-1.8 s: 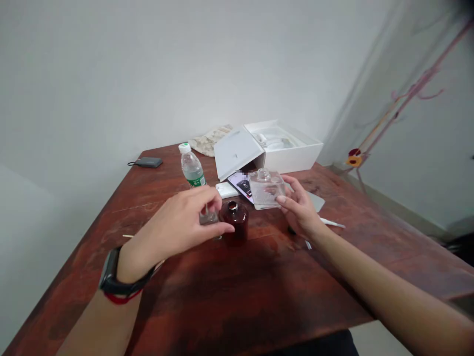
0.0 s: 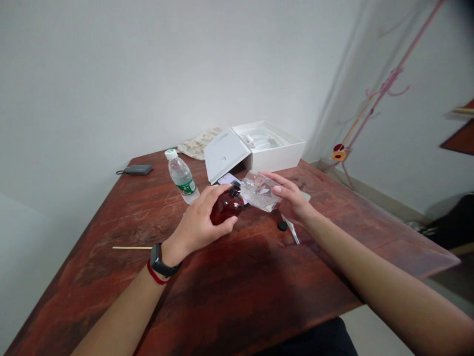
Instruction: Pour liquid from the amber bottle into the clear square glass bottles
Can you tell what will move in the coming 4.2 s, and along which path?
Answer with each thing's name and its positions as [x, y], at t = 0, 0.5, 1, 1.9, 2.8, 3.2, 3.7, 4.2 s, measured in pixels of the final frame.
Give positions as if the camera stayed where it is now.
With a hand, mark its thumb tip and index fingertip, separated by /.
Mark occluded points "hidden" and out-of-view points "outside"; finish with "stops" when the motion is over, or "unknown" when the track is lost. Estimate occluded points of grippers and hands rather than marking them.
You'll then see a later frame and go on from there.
amber bottle: [227, 206] [229, 206] [233, 209] [238, 211] [241, 216] stops
clear square glass bottle: [260, 191] [263, 191] [266, 191] [270, 190] stops
left hand: [233, 218]/[232, 187] [239, 220]/[233, 184] [243, 222]/[234, 190] [252, 228]/[238, 195] [254, 231]/[241, 200] stops
right hand: [268, 188]/[259, 175] [273, 191]/[264, 171] [274, 194]/[267, 172] [277, 193]/[271, 170] [276, 196]/[267, 169] [277, 200]/[274, 168] [276, 199]/[275, 172] [276, 196]/[272, 166]

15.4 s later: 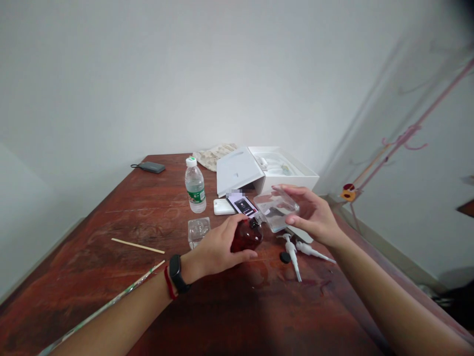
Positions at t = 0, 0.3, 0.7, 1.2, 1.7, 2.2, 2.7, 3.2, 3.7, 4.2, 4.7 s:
clear square glass bottle: [276, 210] [274, 208] [273, 207] [270, 206] [267, 203] stops
right hand: [284, 221]/[283, 191] [281, 220]/[282, 190] [279, 218]/[279, 189] [277, 216]/[276, 189] [274, 216]/[272, 187] [271, 214]/[268, 186] stops

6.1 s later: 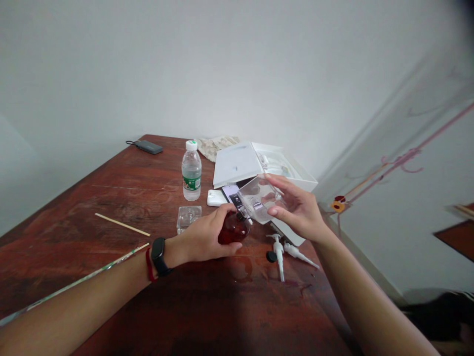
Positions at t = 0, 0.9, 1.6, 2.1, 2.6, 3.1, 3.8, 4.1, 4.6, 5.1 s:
amber bottle: [234, 227] [234, 227] [235, 228] [234, 229] [232, 228] [230, 229] [225, 233] [224, 233] [220, 236] [219, 237]
clear square glass bottle: [260, 199] [260, 199] [259, 200] [258, 199] [255, 198] [250, 198] [243, 200] [240, 200] [233, 202] [230, 204]
left hand: [240, 247]/[237, 213] [239, 248]/[237, 213] [239, 248]/[237, 213] [239, 248]/[237, 214] [238, 247]/[236, 214] [236, 246]/[232, 214] [231, 253]/[232, 217] [229, 254]/[230, 221] [226, 259]/[227, 221] [224, 261]/[220, 230]
right hand: [264, 211]/[267, 180] [263, 211]/[266, 180] [264, 214]/[264, 179] [264, 213]/[265, 180] [260, 212]/[259, 179] [255, 212]/[251, 177] [247, 214]/[242, 177] [244, 215]/[238, 178] [238, 218]/[229, 180] [235, 220]/[224, 183]

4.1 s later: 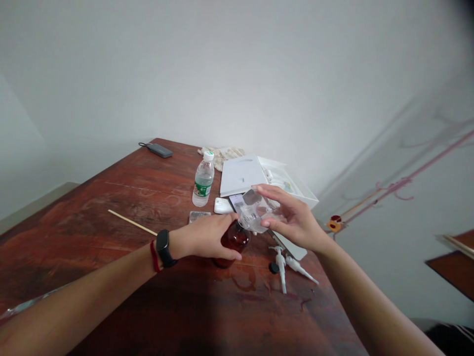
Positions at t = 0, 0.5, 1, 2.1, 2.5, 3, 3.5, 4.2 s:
clear square glass bottle: [257, 211] [252, 212] [249, 213] [244, 214] [243, 214] stops
left hand: [239, 261]/[240, 229] [237, 265]/[237, 229] [235, 266]/[230, 237] unknown
right hand: [259, 224]/[257, 191] [254, 226]/[250, 192] [251, 228]/[246, 194] [248, 230]/[240, 193] stops

